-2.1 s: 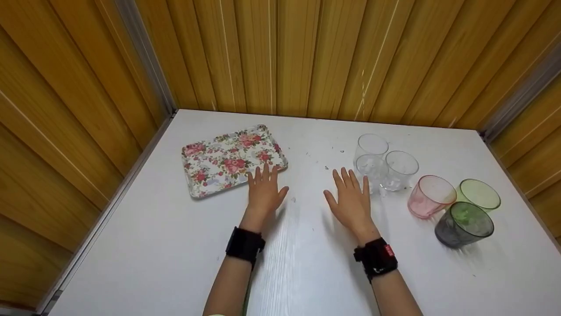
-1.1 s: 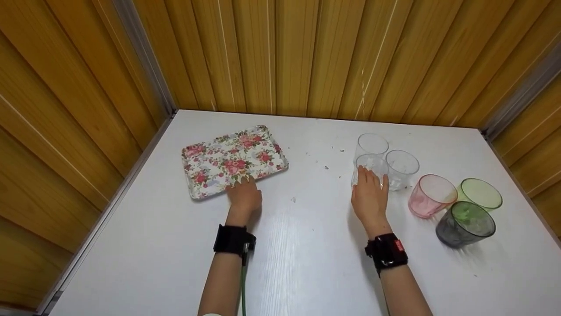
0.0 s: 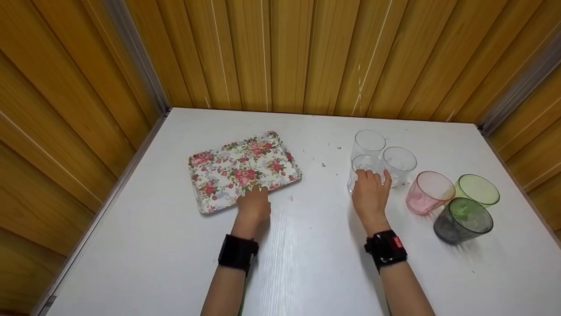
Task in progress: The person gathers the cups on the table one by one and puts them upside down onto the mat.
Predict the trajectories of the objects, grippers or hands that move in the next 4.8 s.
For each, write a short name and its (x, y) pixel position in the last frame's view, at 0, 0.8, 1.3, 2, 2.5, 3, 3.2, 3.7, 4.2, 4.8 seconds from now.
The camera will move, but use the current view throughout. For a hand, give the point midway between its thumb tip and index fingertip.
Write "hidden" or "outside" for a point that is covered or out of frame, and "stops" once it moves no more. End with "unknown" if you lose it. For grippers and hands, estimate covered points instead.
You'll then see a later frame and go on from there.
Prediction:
clear glass cup: (365, 174) (343, 160) (331, 153) (308, 139) (297, 135) (294, 132) (288, 127) (271, 122) (260, 120) (250, 125)
left hand: (270, 200) (264, 194) (264, 194) (261, 192) (264, 192) (269, 193) (269, 191) (268, 191) (270, 182) (243, 144)
right hand: (363, 180) (347, 163) (331, 156) (308, 143) (298, 138) (295, 135) (290, 130) (273, 125) (264, 123) (257, 127)

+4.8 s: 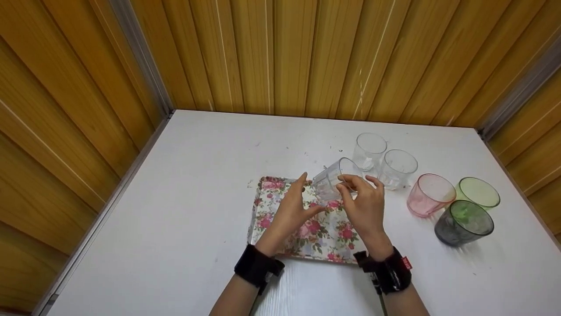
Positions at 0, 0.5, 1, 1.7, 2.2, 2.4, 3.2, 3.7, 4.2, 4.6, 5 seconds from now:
clear glass cup: (336, 179) (326, 180) (322, 181) (317, 179) (317, 178) (316, 178) (314, 179) (313, 180) stops
left hand: (320, 193) (319, 192) (315, 193) (311, 189) (311, 186) stops

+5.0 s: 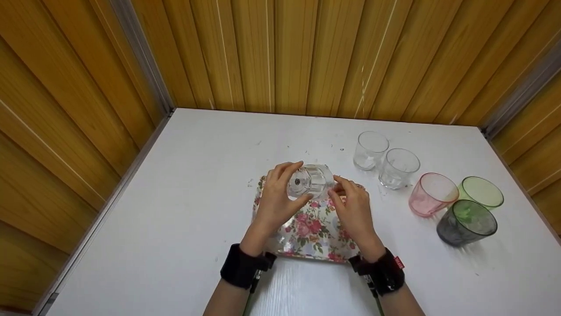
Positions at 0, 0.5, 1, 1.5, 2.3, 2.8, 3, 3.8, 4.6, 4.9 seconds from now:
clear glass cup: (310, 181) (309, 183) (308, 184) (307, 185) (305, 187) (305, 186) (304, 186) (300, 187) (290, 188) (286, 187)
left hand: (312, 181) (313, 181) (314, 182) (315, 183) (315, 184) (317, 184) (317, 185) (314, 187) (302, 184) (299, 185)
right hand: (335, 187) (334, 189) (332, 192) (329, 194) (325, 199) (323, 202) (322, 203) (330, 200) (352, 193) (361, 190)

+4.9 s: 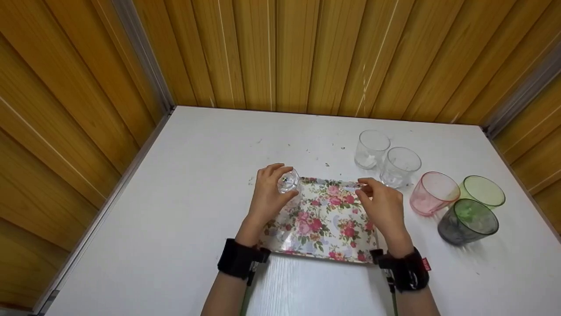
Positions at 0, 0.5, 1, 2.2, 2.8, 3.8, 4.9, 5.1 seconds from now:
left hand: (300, 183) (297, 184) (293, 182) (289, 179) stops
right hand: (362, 188) (376, 189) (393, 190) (429, 192) (436, 194) (431, 195) (424, 200) (426, 201)

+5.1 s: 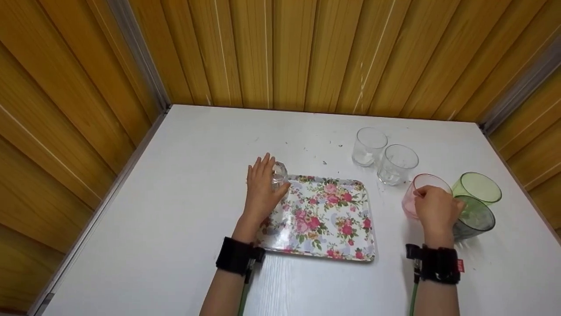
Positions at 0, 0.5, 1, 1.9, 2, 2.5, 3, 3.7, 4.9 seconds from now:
pink translucent cup: (426, 196) (420, 192) (414, 184) (396, 183) (394, 183) (391, 182) (384, 181) (376, 180) (369, 180)
right hand: (423, 198) (428, 193) (424, 185) (407, 184) (406, 183) (403, 182) (397, 182) (390, 182) (382, 184)

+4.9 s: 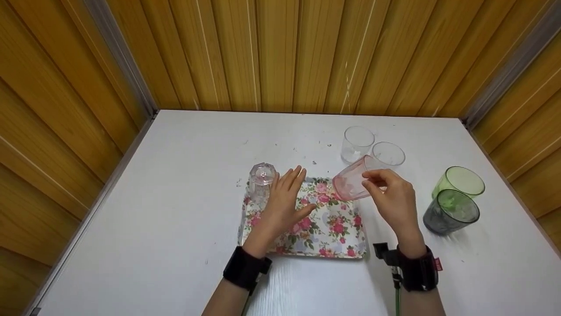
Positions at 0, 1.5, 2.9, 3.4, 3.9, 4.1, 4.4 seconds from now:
pink translucent cup: (357, 178) (345, 182) (332, 186) (329, 186) stops
right hand: (369, 181) (356, 186) (339, 194) stops

